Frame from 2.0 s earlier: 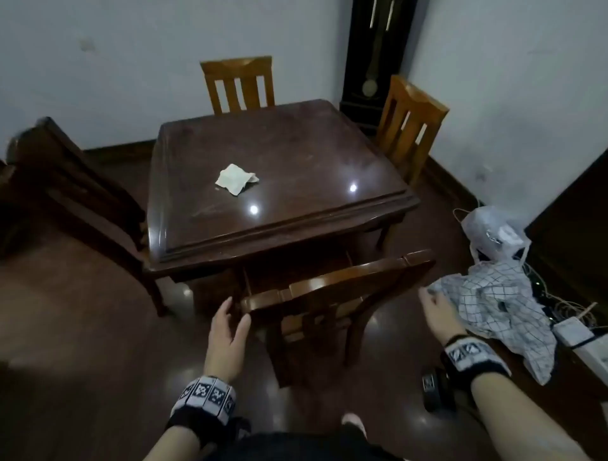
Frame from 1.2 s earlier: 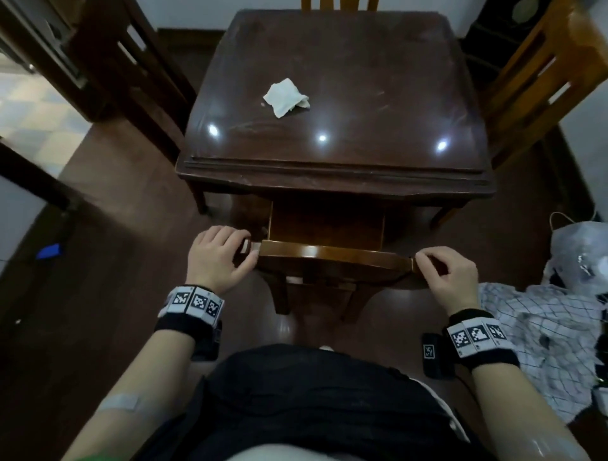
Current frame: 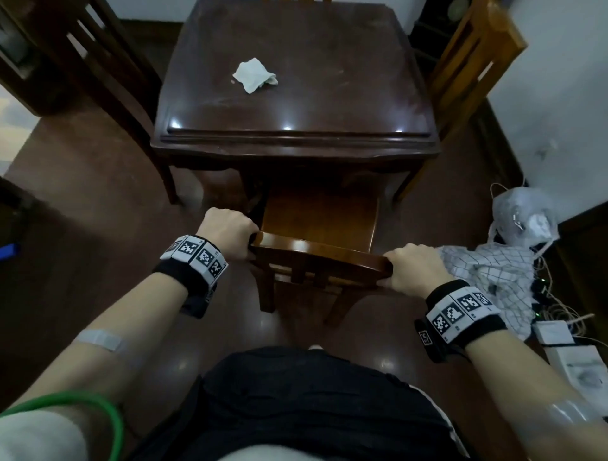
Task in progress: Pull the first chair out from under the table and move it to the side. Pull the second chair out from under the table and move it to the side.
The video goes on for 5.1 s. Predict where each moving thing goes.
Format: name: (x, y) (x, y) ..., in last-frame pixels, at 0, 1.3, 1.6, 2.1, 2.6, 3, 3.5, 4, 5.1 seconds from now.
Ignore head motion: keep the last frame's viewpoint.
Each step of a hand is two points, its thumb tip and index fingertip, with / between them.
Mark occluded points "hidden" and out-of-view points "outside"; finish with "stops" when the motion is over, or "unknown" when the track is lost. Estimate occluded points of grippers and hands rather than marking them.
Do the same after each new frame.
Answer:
dark brown wooden chair: (316, 259) (344, 429) outside outside outside outside outside outside outside
left hand: (255, 252)/(246, 243) outside outside outside outside outside outside outside outside
right hand: (375, 276)/(383, 266) outside outside outside outside outside outside outside outside

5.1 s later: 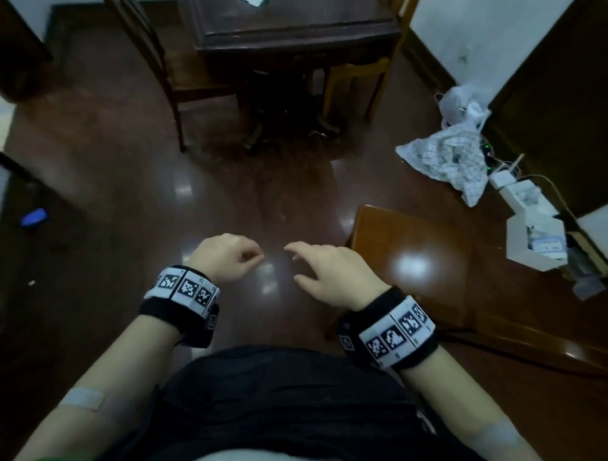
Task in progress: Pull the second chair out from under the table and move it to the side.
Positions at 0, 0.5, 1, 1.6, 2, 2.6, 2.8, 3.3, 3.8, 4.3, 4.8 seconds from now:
dark brown wooden chair: (185, 67) (185, 67) (185, 67) (185, 67) (185, 67) (185, 67) (178, 65) (177, 72) (174, 68) (160, 57) (161, 56)
left hand: (264, 254)/(263, 259) (156, 198)/(161, 204) (66, 73)/(71, 81) outside outside outside outside outside outside outside outside
right hand: (294, 272)/(283, 243) (200, 190)/(198, 191) (119, 76)/(120, 82) outside outside outside outside outside outside outside outside

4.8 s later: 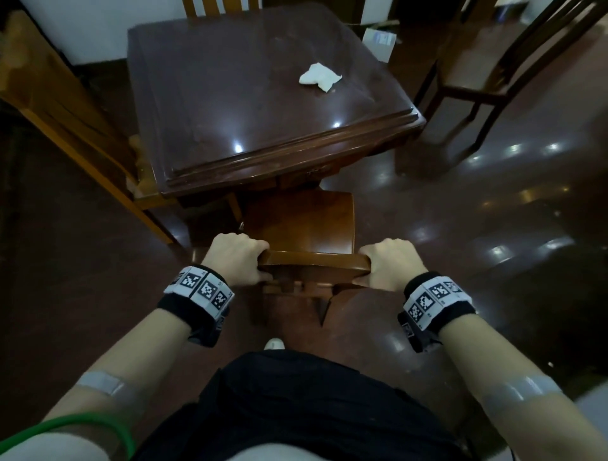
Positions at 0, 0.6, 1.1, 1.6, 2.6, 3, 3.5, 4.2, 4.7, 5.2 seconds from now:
dark brown wooden chair: (304, 252) (306, 262) (293, 283) (291, 298) (270, 344) (253, 375) (232, 442) outside outside outside
left hand: (275, 269)/(261, 254) (277, 291)/(265, 275) (195, 311)/(191, 290) (180, 339)/(181, 313) (97, 435)/(113, 396) outside/(55, 452) outside outside outside outside
right hand: (354, 278)/(367, 268) (355, 303)/(377, 295) (271, 355)/(296, 359) (247, 396)/(277, 401) outside outside outside outside outside outside

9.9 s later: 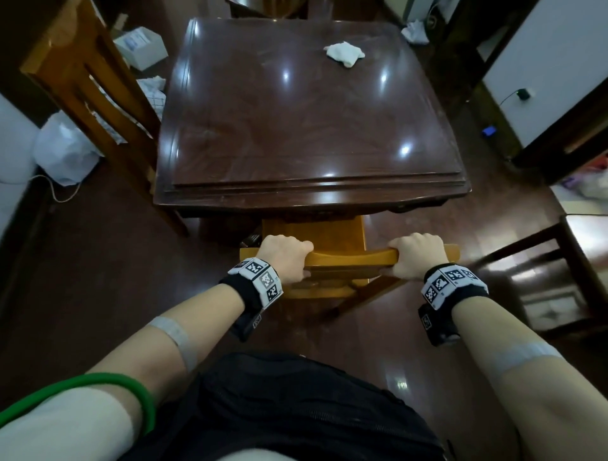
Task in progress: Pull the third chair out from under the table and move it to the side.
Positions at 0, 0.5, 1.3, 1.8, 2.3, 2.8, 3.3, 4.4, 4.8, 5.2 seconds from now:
light honey wooden chair: (323, 266) (320, 291) (306, 341) (302, 381) (278, 447) outside outside outside outside outside
left hand: (311, 267)/(304, 252) (284, 292)/(289, 275) (264, 345)/(275, 324) (264, 422)/(270, 394) (229, 453)/(248, 429) outside outside outside outside outside
right hand: (378, 268)/(393, 261) (350, 334)/(371, 331) (315, 412)/(342, 424) outside outside outside outside outside outside outside

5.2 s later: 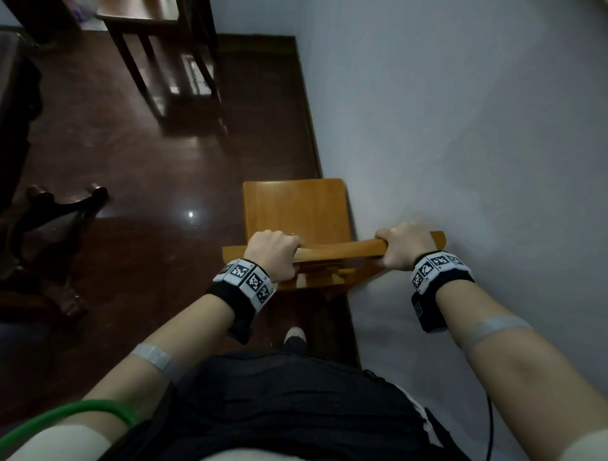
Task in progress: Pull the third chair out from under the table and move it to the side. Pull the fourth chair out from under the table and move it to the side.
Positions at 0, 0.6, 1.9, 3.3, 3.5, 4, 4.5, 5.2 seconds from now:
left hand: (297, 262)/(292, 248) (273, 261)/(273, 245) outside outside outside outside outside outside
right hand: (368, 257)/(380, 246) (287, 265)/(286, 246) outside outside outside outside outside outside

